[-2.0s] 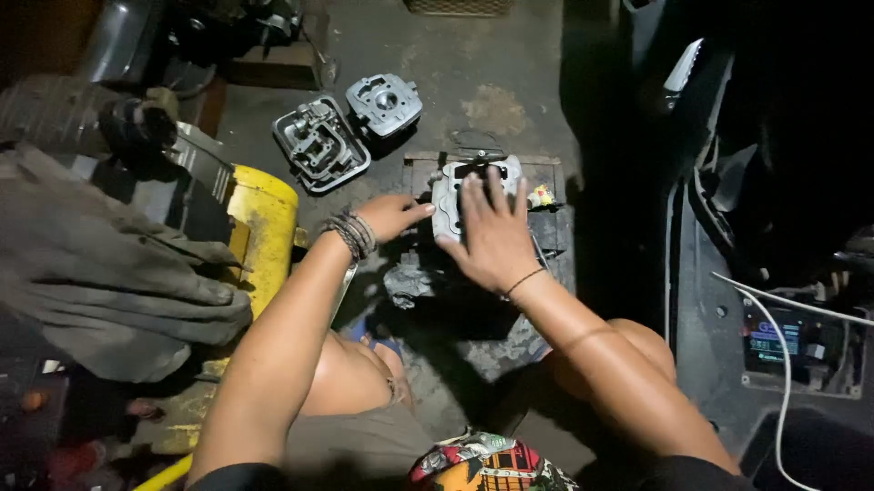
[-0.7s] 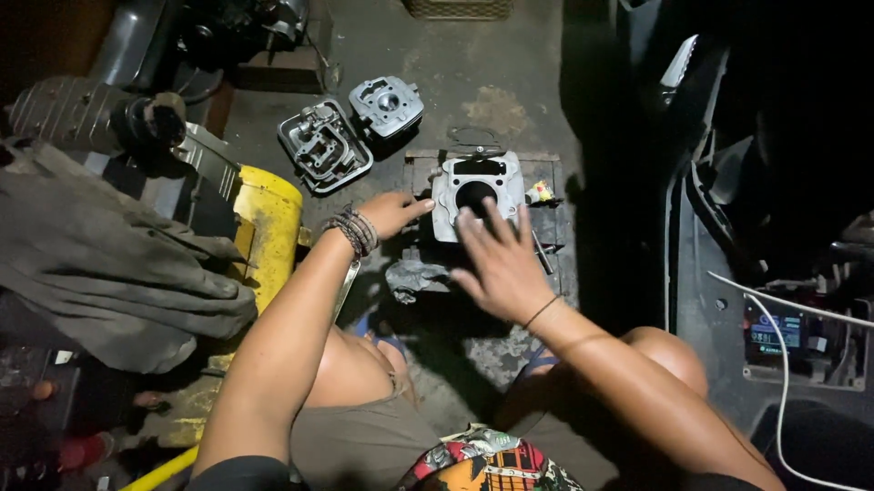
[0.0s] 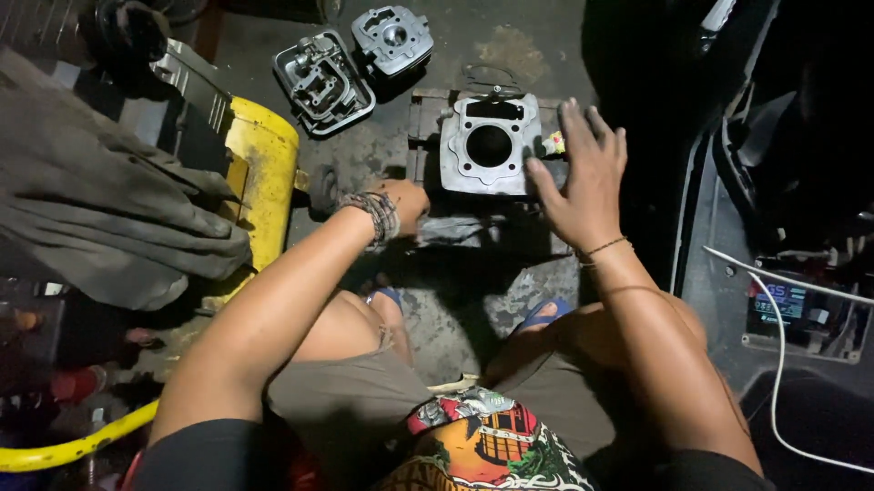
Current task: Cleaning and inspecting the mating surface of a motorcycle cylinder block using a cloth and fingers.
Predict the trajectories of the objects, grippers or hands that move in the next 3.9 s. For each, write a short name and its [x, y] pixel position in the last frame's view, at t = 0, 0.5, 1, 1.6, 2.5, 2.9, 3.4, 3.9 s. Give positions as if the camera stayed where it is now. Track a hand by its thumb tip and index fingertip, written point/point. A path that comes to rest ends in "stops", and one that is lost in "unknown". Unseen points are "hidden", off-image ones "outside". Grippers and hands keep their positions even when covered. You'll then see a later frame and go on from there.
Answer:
gray cloth rag: [406, 226] [472, 238] [512, 201] [560, 199] [541, 188] [576, 210] [543, 206] [541, 187]
left hand: [420, 220]/[406, 222] [458, 218]/[464, 215] [466, 184]/[478, 159] [523, 217]/[517, 143] [518, 198]/[519, 195] [551, 280]/[541, 256] [508, 171]/[508, 167] [486, 154]/[489, 142]
right hand: [529, 162]/[561, 103] [498, 229]/[495, 221] [565, 171]/[545, 171] [575, 171]/[544, 144] [545, 205]/[556, 180] [546, 157]/[575, 135] [530, 185]/[533, 181] [544, 193]/[532, 172]

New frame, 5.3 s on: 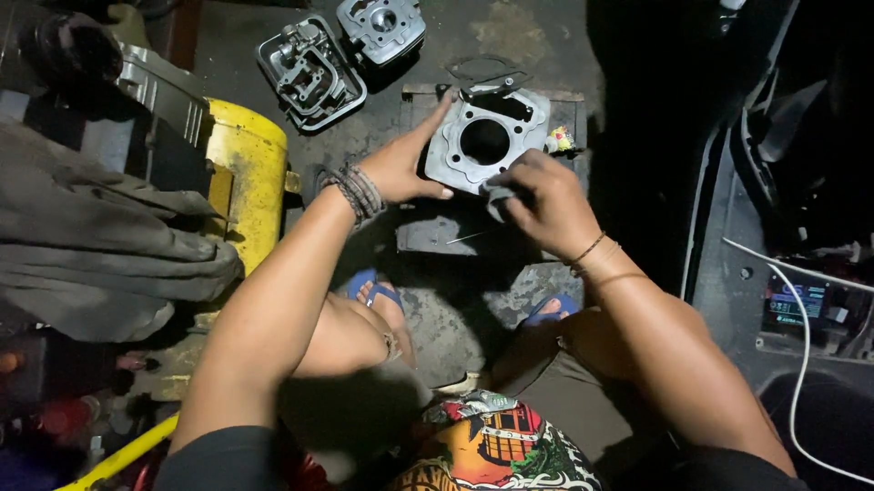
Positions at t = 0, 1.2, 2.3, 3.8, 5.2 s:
gray cloth rag: [501, 199] [467, 160] [454, 156] hidden hidden
left hand: [441, 199]/[448, 90] [444, 116]/[440, 120] [434, 114]/[439, 129] [428, 109]/[435, 127] [426, 112]/[439, 144]
right hand: [514, 199]/[499, 184] [463, 186]/[453, 163] [448, 193]/[446, 150] [437, 189]/[436, 137] [446, 199]/[443, 147]

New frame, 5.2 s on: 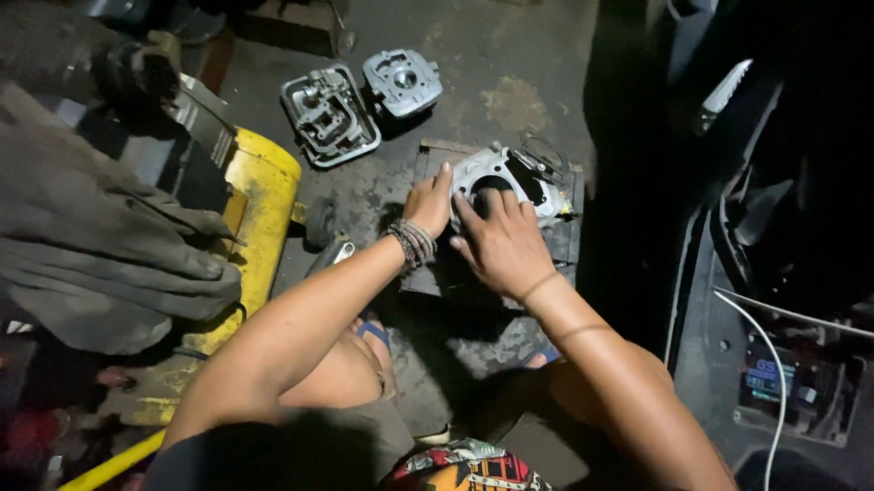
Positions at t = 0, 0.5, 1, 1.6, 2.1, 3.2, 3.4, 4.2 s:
gray cloth rag: hidden hidden hidden hidden [472, 214] [469, 212] [469, 211] [523, 215]
right hand: [458, 244]/[459, 196] [456, 243]/[458, 195] [448, 245]/[458, 195] [450, 248]/[457, 196] [479, 224]/[487, 193] [451, 257]/[457, 201] [458, 278]/[463, 219] [443, 264]/[452, 202]

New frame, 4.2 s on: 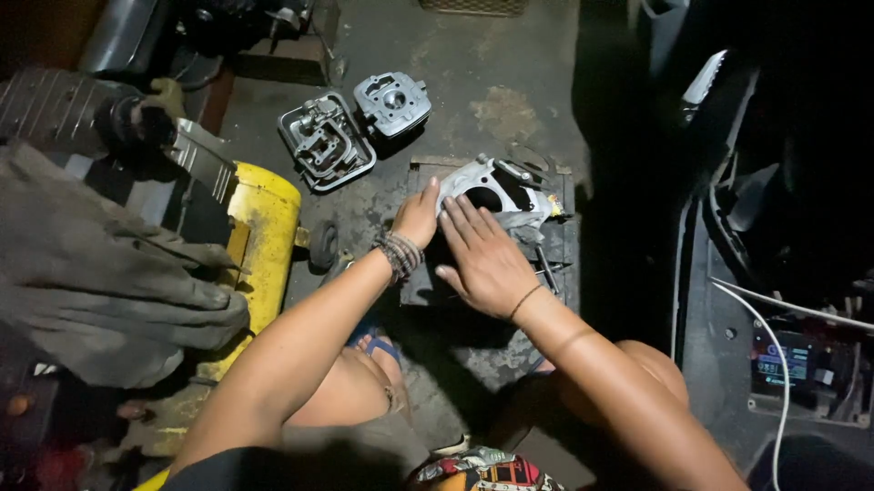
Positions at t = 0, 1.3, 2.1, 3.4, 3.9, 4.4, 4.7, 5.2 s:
gray cloth rag: [513, 220] [513, 214] [516, 219] [506, 206] [506, 204] [505, 204] [510, 204] [544, 207]
left hand: [434, 178]/[436, 193] [433, 179]/[444, 203] [430, 180]/[444, 217] [434, 178]/[441, 211] [430, 174]/[435, 216] [435, 176]/[442, 209] [440, 177]/[448, 199] [438, 180]/[449, 209]
right hand: [439, 273]/[444, 212] [436, 271]/[445, 214] [452, 297]/[457, 234] [439, 273]/[448, 215] [443, 274]/[451, 216] [448, 273]/[449, 219] [444, 265]/[449, 213] [569, 188]/[578, 157]

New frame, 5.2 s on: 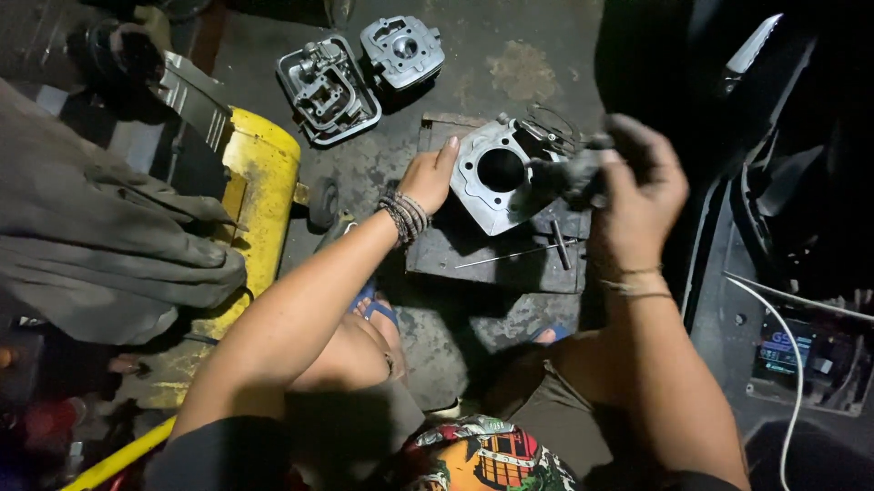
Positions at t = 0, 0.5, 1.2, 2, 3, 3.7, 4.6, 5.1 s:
gray cloth rag: [567, 177] [476, 204] [465, 192] [477, 213] [473, 215] [471, 221] [474, 216] [485, 215]
left hand: [449, 142]/[458, 174] [451, 137]/[452, 182] [455, 134]/[457, 175] [451, 139]/[458, 166] [451, 135]/[449, 180] [455, 137]/[462, 170] [451, 134]/[458, 168] [453, 137]/[460, 153]
right hand: [597, 157]/[610, 122] [487, 197]/[478, 166] [469, 165]/[473, 166] [484, 192]/[488, 194] [488, 193]/[489, 193] [475, 163]/[475, 163] [489, 186]/[490, 186] [499, 191]/[499, 191]

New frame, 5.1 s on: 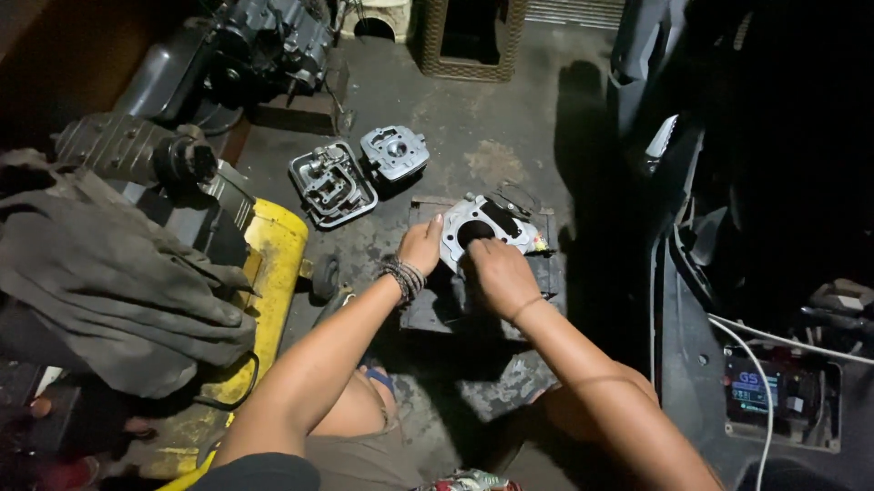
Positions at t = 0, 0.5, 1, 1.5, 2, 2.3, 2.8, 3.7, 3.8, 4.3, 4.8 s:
gray cloth rag: [466, 277] [466, 280] [466, 282] [463, 294] [465, 291] [459, 271] [475, 276] [552, 260] [587, 263] [506, 265] [493, 290]
left hand: [435, 216]/[443, 230] [439, 220]/[442, 249] [443, 221]/[449, 242] [446, 223]/[444, 226] [454, 208]/[453, 225] [453, 208]/[450, 225] [447, 210]/[444, 232] [451, 215]/[438, 235] stops
right hand: [476, 256]/[476, 256] [479, 264]/[481, 263] [482, 258]/[485, 258] [475, 268]/[477, 268] [475, 264]/[478, 262] [466, 259]/[467, 255] [492, 261]/[495, 253] [584, 260]/[585, 253] [607, 254]/[607, 248] [513, 257]/[516, 253] [517, 257]/[519, 253]

